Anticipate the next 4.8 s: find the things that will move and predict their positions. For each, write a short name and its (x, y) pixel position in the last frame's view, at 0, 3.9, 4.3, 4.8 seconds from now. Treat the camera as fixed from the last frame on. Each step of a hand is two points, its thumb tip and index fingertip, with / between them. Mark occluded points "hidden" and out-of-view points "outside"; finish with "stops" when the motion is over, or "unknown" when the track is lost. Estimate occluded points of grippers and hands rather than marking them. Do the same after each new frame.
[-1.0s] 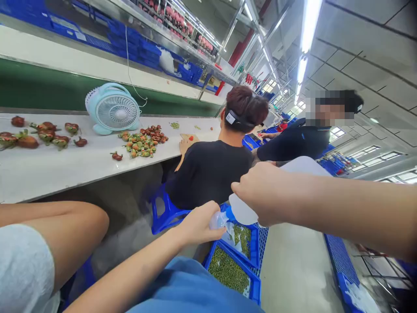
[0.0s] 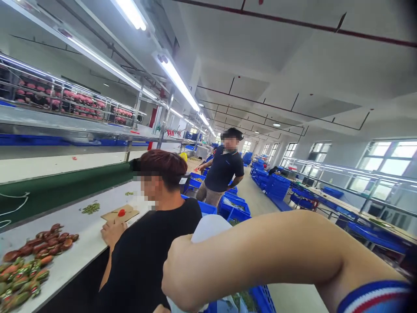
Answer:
large white squeeze bottle with blue nozzle: hidden hidden (184, 298) outside
left hand: (192, 250)/(193, 250) outside outside outside

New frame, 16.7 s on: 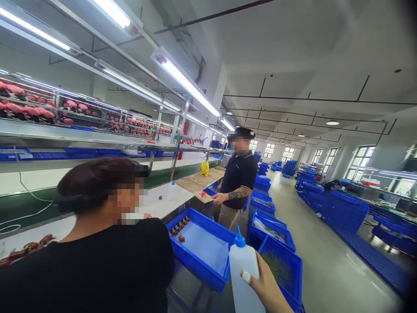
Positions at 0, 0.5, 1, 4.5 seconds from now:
large white squeeze bottle with blue nozzle: (245, 278) outside hidden hidden

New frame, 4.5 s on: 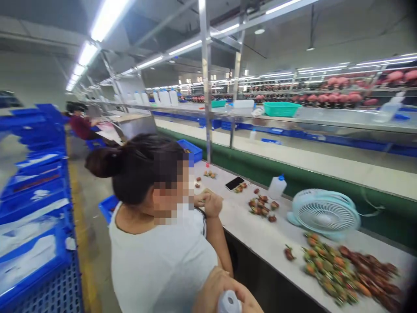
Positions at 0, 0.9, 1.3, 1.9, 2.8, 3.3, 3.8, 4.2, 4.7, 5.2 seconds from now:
small translucent nozzle cap: hidden hidden hidden hidden (263, 300) outside outside outside outside outside

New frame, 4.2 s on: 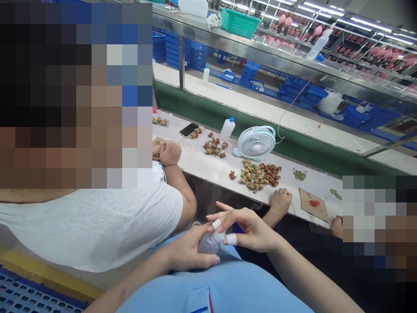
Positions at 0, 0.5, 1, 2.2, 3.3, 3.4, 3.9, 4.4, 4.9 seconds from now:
small translucent plastic bottle: (209, 243) (206, 247) (167, 275) (182, 252) (186, 252) (188, 251) (197, 249) (196, 250) (196, 243)
small translucent nozzle cap: (220, 235) (221, 238) (177, 270) (191, 246) (200, 245) (201, 243) (206, 243) (207, 245) (205, 235)
left hand: (219, 260)/(223, 237) (214, 266)/(222, 234) (172, 309)/(192, 269) (186, 278)/(194, 253) (192, 279)/(206, 249) (194, 277)/(205, 249) (203, 269)/(201, 247) (201, 279)/(207, 251) (203, 260)/(197, 241)
right hand: (224, 242)/(222, 234) (221, 247)/(211, 235) (184, 272)/(169, 267) (190, 255)/(191, 235) (206, 250)/(208, 242) (207, 249)/(209, 243) (214, 244)/(212, 246) (221, 245)/(214, 245) (201, 239)/(214, 237)

